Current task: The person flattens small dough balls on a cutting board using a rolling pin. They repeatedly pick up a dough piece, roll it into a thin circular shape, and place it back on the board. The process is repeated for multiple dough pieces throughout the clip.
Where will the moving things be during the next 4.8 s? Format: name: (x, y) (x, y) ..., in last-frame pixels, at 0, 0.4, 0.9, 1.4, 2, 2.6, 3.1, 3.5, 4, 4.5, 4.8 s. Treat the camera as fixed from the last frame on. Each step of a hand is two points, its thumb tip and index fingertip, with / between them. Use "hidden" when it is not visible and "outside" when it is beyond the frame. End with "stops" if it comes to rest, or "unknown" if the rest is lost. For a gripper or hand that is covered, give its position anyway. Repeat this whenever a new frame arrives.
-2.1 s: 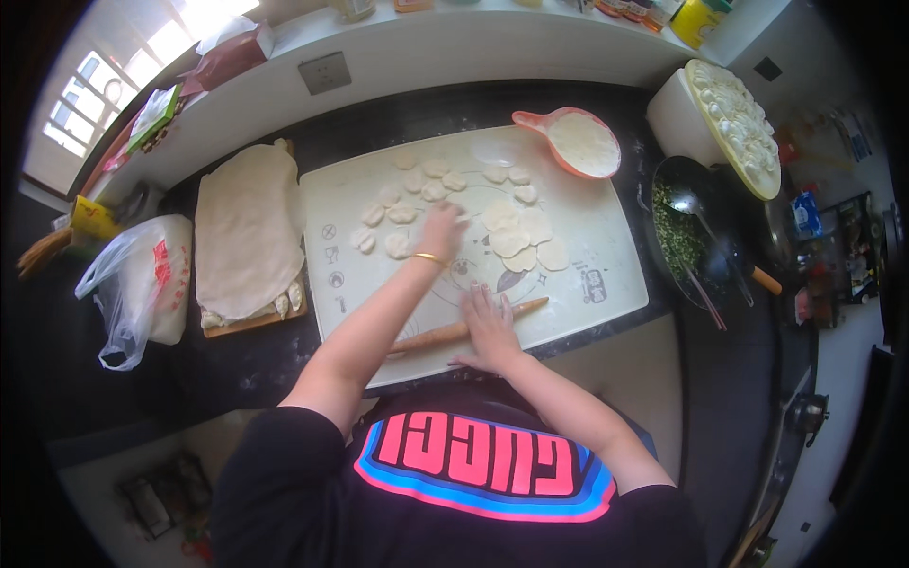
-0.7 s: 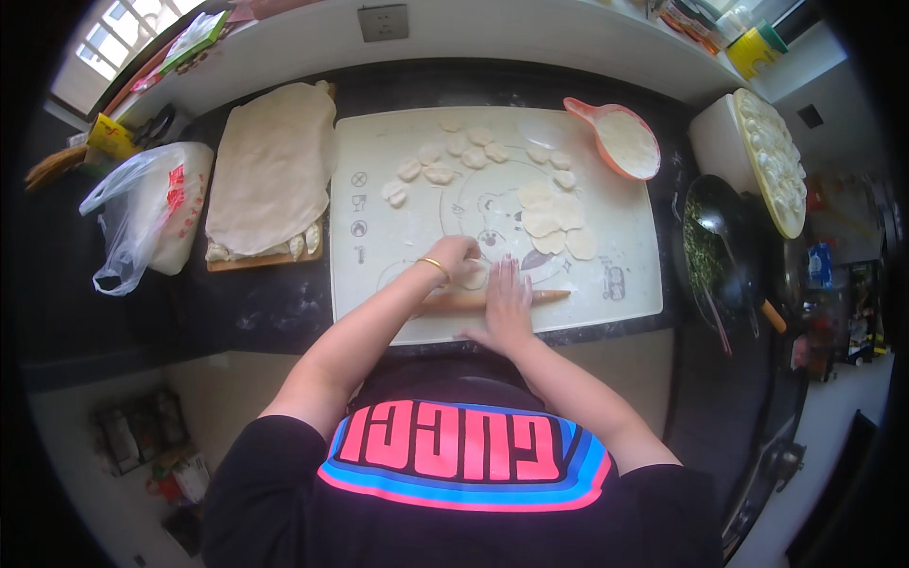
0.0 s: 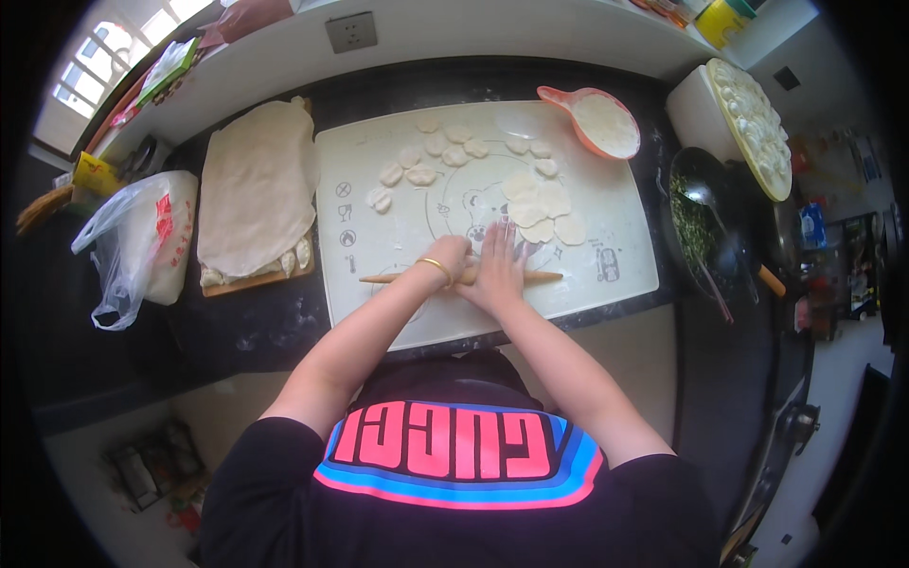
wooden rolling pin: (462, 278) (465, 291) (468, 297) (467, 298) (465, 300) (465, 298) (466, 297) (464, 289) (462, 279) (461, 280) (465, 306)
right hand: (450, 294)/(498, 229) (452, 322)/(495, 251) (453, 332)/(495, 262) unknown

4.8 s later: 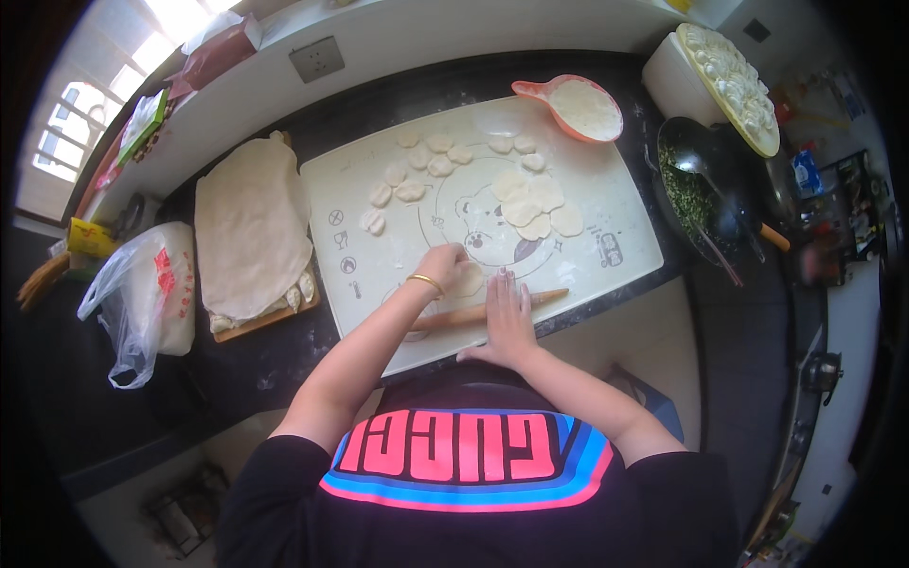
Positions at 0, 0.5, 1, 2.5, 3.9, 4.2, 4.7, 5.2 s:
wooden rolling pin: (473, 314) (471, 309) (471, 306) (464, 293) (472, 317) (469, 316) stops
small dough piece: (466, 280) (464, 281) (465, 282) (465, 283) (463, 268) (494, 213) stops
small dough piece: (372, 222) (372, 222) (372, 222) (372, 222) (372, 222) (372, 222) (412, 250) (452, 278)
left hand: (467, 267)/(464, 262) (463, 268)/(460, 262) (466, 269)/(464, 259) (460, 271)/(460, 263) (468, 254)/(460, 247) (431, 194)/(418, 177) (435, 281)/(426, 246) (454, 277)/(445, 262)
right hand: (460, 348)/(495, 271) (458, 336)/(492, 260) (459, 342)/(495, 264) (453, 313)/(491, 235) (464, 357)/(494, 279) unknown

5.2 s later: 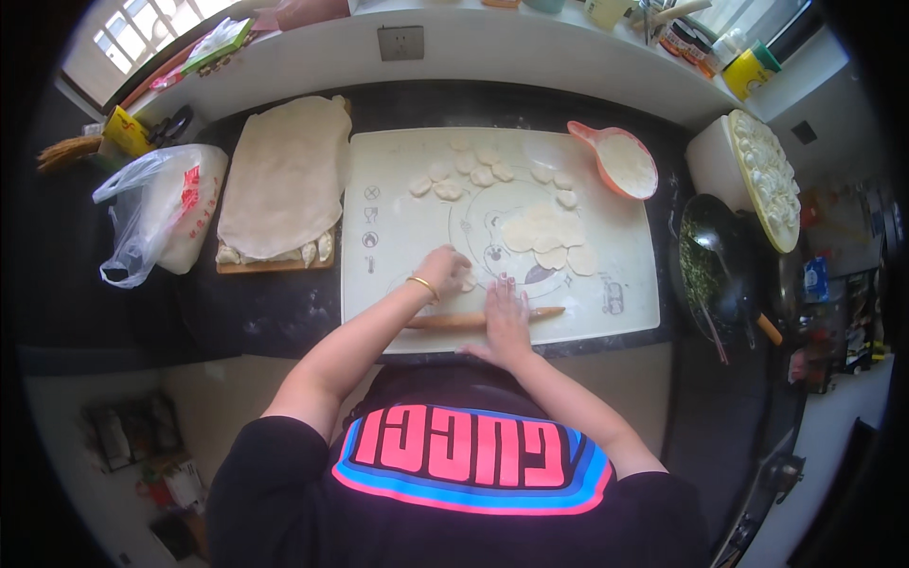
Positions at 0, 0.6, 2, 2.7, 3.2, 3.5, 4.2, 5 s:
wooden rolling pin: (466, 317) (467, 313) (460, 292) (464, 308) (480, 318) (476, 294) (493, 319) (490, 317)
small dough piece: (463, 281) (464, 294) (464, 292) (464, 292) (470, 305) (479, 311) stops
left hand: (464, 282)/(460, 266) (472, 294)/(465, 285) (432, 281)/(410, 246) (435, 311)/(411, 279) (459, 296)/(449, 283) (440, 274)/(422, 241) (452, 301)/(449, 271) (444, 288)/(441, 251)

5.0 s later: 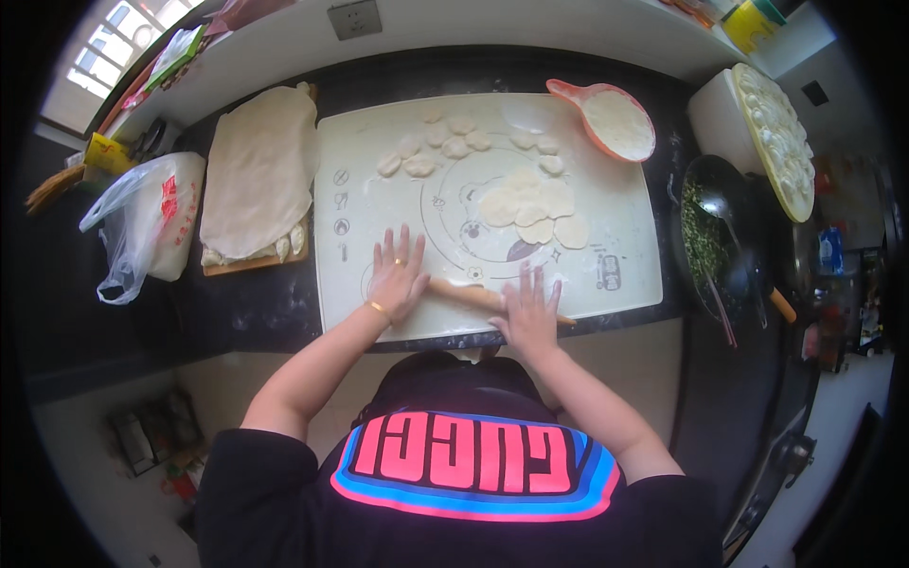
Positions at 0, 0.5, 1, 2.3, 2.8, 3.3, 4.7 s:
wooden rolling pin: (474, 297) (485, 290) (481, 300) (480, 262) (480, 288) (475, 300) (469, 301)
small dough piece: (460, 293) (467, 287) (464, 277) (456, 276) (463, 267) (489, 192) (489, 192)
small dough piece: (419, 165) (419, 165) (419, 165) (419, 165) (419, 165) (419, 158) (437, 263)
left hand: (425, 269)/(418, 230) (474, 284)/(468, 274) (461, 268)/(454, 265) (440, 226)/(428, 187) (457, 271)/(460, 258) (423, 181)/(428, 159) (440, 270)/(445, 246)
right hand: (494, 312)/(511, 275) (512, 297)/(515, 284) (515, 301)/(514, 291) (500, 269)/(516, 250) (501, 302)/(507, 283) (503, 312)/(506, 294) (503, 311)/(504, 290)

